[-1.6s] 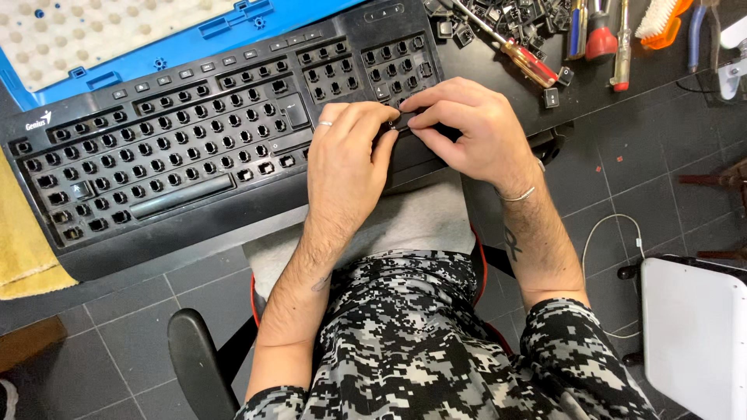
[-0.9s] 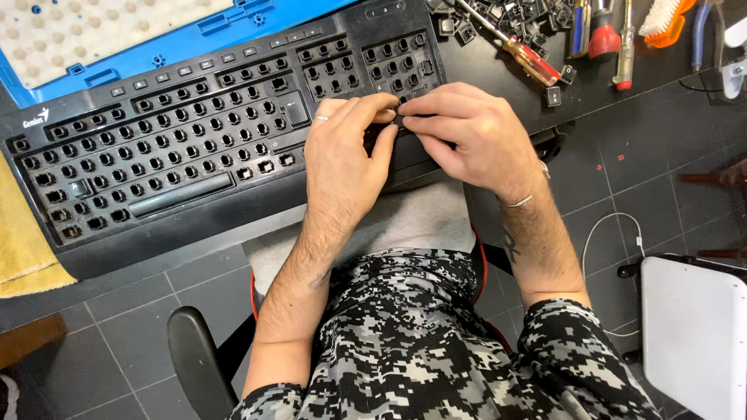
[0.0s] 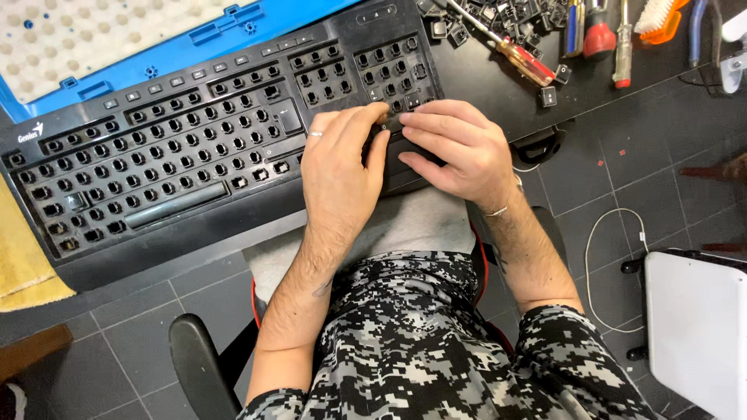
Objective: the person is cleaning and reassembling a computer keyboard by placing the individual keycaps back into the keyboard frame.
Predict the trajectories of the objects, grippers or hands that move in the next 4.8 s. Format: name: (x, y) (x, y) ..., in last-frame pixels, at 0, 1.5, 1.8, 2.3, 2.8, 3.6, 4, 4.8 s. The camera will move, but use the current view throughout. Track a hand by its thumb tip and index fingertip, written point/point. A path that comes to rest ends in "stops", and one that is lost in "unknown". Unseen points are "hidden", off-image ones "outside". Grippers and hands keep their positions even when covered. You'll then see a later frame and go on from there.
small black keycap: (547, 97) hidden hidden (466, 63) (469, 87) (451, 97) (450, 99) (469, 81)
left hand: (385, 129)/(386, 107) (398, 150)/(394, 134) (400, 149)/(395, 134) (398, 152)/(395, 137) (399, 153)/(393, 137) (398, 152)/(392, 132) stops
right hand: (398, 149)/(400, 133) (465, 45)/(464, 34) (458, 54)/(464, 45) (474, 63)/(467, 43) (478, 91)/(475, 60) (441, 110)/(467, 87) (435, 110)/(451, 81) (460, 92)/(471, 71)

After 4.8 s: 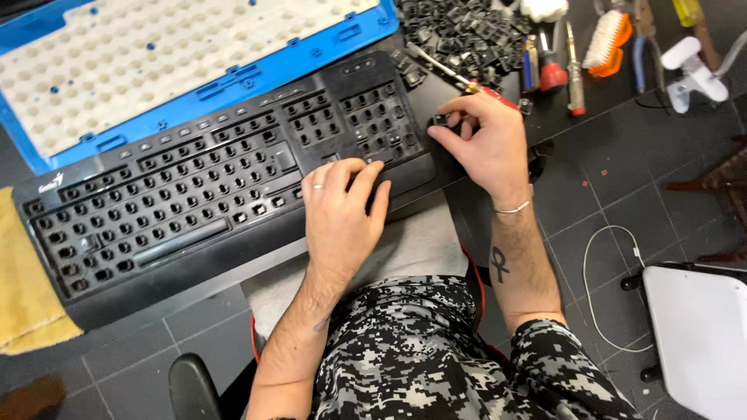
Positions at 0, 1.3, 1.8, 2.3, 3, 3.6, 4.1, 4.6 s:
small black keycap: hidden hidden hidden hidden hidden (454, 18) (469, 7) (469, 19)
right hand: (435, 128)/(442, 111) (508, 20)/(481, 23) (425, 31)/(437, 26) (461, 17)/outside (458, 26)/(457, 20) (459, 24)/(453, 11) (479, 11)/outside (463, 36)/(465, 5)

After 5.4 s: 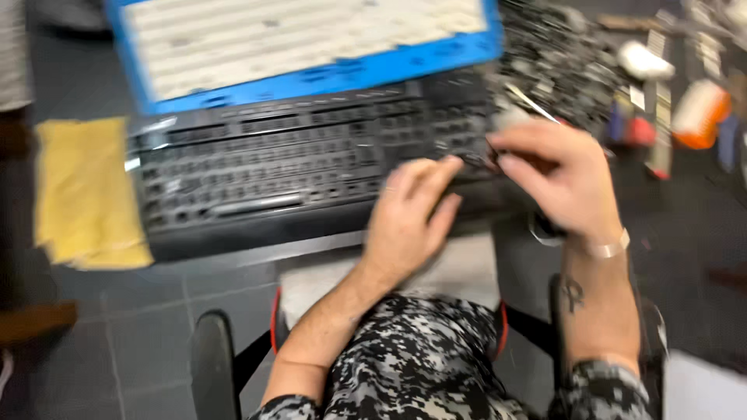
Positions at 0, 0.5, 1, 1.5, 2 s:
small black keycap: (493, 155) (463, 177) (435, 199) (407, 220) (466, 191)
left hand: (455, 196)/(454, 161) (410, 227)/(414, 213) (400, 227)/(407, 217) (404, 230)/(400, 205) (422, 215)/(425, 190)
right hand: (499, 155)/(491, 145) (431, 215)/(421, 181) (419, 222)/(413, 190) (416, 219)/(416, 205) (474, 191)/(470, 184)

